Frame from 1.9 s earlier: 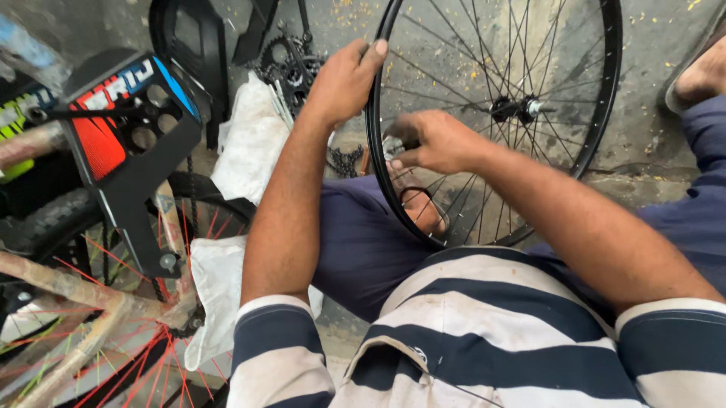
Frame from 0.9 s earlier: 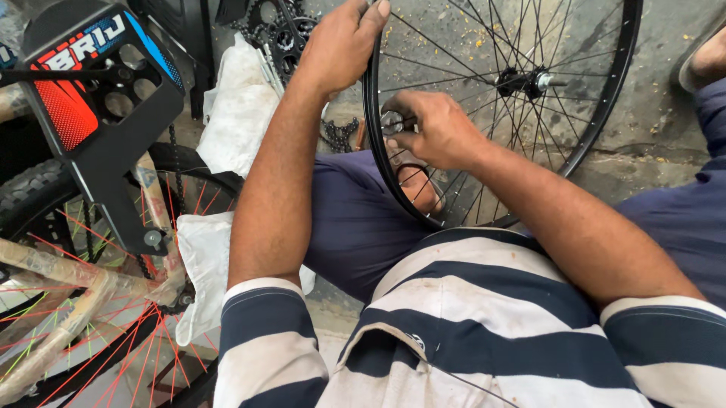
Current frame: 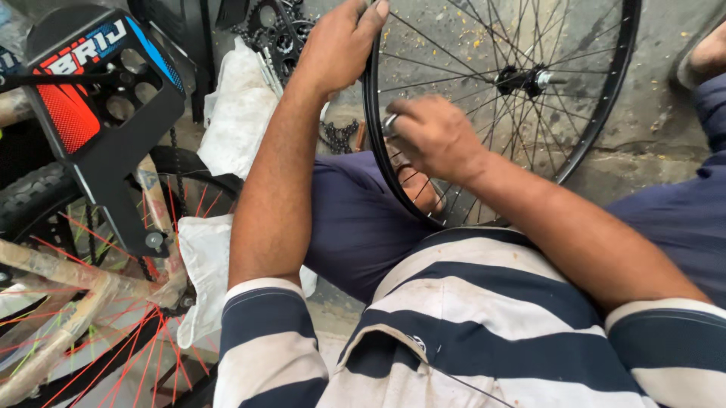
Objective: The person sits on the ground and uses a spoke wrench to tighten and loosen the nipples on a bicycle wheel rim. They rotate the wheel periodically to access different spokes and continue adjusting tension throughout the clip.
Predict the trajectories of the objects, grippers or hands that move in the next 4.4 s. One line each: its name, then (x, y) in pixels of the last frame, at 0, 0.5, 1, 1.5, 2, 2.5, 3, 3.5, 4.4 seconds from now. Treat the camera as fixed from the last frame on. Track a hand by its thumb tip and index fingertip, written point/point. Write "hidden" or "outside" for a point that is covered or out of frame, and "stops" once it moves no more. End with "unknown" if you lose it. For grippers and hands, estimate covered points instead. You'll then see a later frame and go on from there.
black spoked bicycle wheel: (515, 80) (515, 80) (516, 81) (511, 86) (512, 102) (514, 87) stops
round silver spoke wrench: (390, 125) (390, 127) (412, 132) (420, 127) (415, 140) (388, 133) (385, 144) (381, 149) (408, 168)
left hand: (381, 6)/(370, 11) (379, 9)/(370, 16) (378, 22)/(377, 14) (401, 20)/(384, 22) (395, 59)/(371, 43) (381, 20)/(368, 24) (381, 16)/(355, 41) (383, 31)/(359, 29) (374, 30)/(366, 45)
right hand: (395, 139)/(396, 123) (392, 121)/(386, 112) (395, 140)/(409, 126) (417, 139)/(424, 128) (409, 154)/(417, 140) (393, 150)/(389, 134) (392, 153)/(375, 134) (389, 161)/(381, 132) (414, 169)/(409, 157)

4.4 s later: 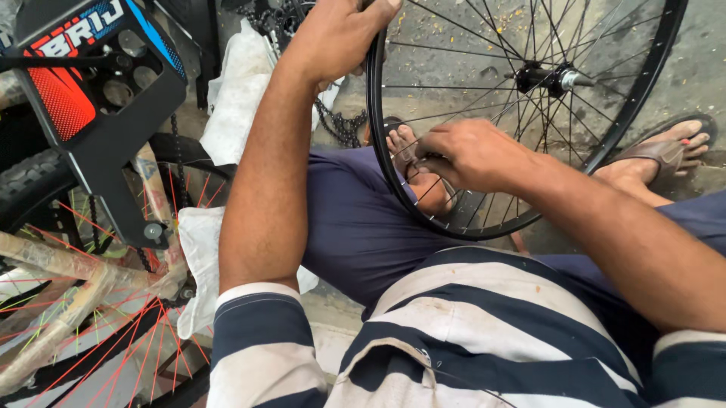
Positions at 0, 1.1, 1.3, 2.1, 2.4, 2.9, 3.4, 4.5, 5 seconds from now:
round silver spoke wrench: (417, 165) (402, 130) (399, 120) (401, 130) (401, 126) (401, 126) (402, 135) stops
right hand: (424, 167)/(419, 154) (405, 140)/(406, 120) (408, 124)/(397, 105) (398, 153)/(394, 126) (401, 141)/(410, 115) (405, 138)/(393, 110) (411, 149)/(407, 128) (399, 147)/(409, 131) (396, 152)/(383, 117)

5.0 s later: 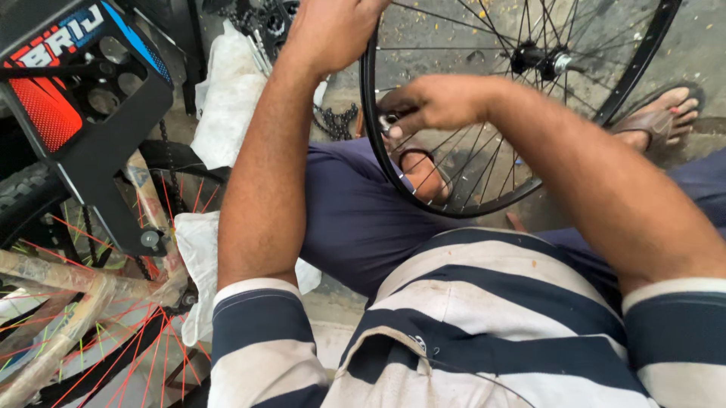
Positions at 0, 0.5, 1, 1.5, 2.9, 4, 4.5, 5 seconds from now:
black spoked bicycle wheel: hidden hidden (518, 59) (525, 56) (527, 57) (526, 58) (526, 57) (533, 55)
round silver spoke wrench: (388, 121) (404, 128) (418, 93) (388, 96) (387, 100) hidden (387, 106) (391, 107)
right hand: (388, 139)/(373, 105) (409, 137)/(399, 103) (418, 113)/(420, 89) (386, 92)/(381, 83) (389, 116)/(389, 88) (387, 110)/(391, 101) (386, 112)/(386, 95) (390, 112)/(385, 80)

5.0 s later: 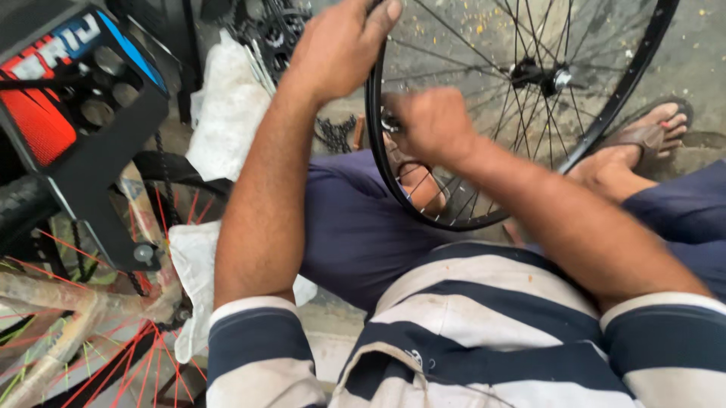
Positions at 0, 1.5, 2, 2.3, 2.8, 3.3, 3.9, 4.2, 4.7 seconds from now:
round silver spoke wrench: (390, 121) (393, 123) (392, 121) (393, 119) (393, 118) (389, 124) (418, 103) (414, 137) (412, 171)
left hand: (391, 9)/(379, 2) (396, 11)/(380, 1) (389, 12)/(376, 9) (388, 11)/(376, 7) (390, 9)/(379, 5) (384, 9)/(376, 7) (379, 12)/(367, 12) outside (365, 42)/(362, 38)
right hand: (389, 127)/(384, 95) (399, 130)/(388, 106) (389, 138)/(389, 105) (392, 133)/(394, 108) (392, 136)/(386, 105) (395, 140)/(388, 105) (411, 121)/(410, 87) (417, 155)/(405, 128) (414, 188)/(410, 166)

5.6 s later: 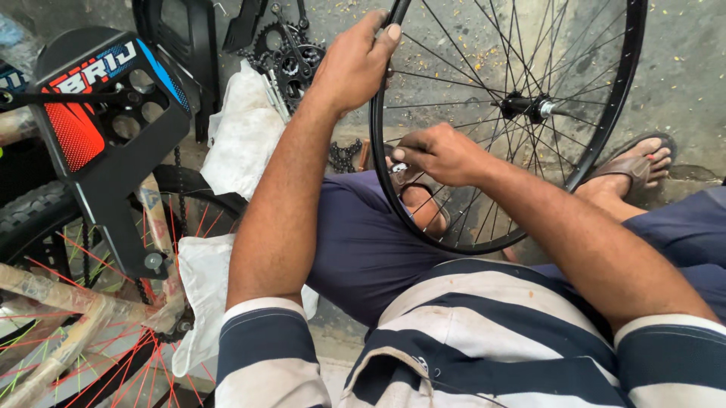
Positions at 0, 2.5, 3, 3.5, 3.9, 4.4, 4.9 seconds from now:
left hand: (396, 31)/(383, 16) (386, 78)/(378, 86) (394, 71)/(389, 77) (386, 78)/(376, 75) (387, 72)/(381, 75) unknown
right hand: (399, 158)/(399, 156) (407, 190)/(402, 165) (410, 177)/(398, 157) (410, 193)/(408, 171) (406, 193)/(405, 177) (410, 193)/(406, 172) (402, 181)/(400, 167)

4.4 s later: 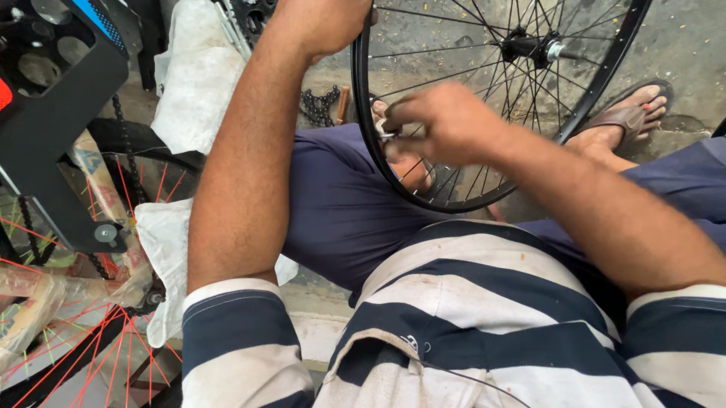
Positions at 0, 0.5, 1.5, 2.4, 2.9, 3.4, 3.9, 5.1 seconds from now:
round silver spoke wrench: (389, 129) (374, 109) (387, 127) (379, 68) (378, 79) (377, 89) (381, 84) hidden
right hand: (393, 149)/(389, 124) (384, 134)/(382, 118) (385, 139)/(380, 113) (382, 83)/(385, 65) (370, 93)/(376, 80) (372, 106)/(372, 82) (395, 104)/(388, 80) (380, 102)/(383, 87)

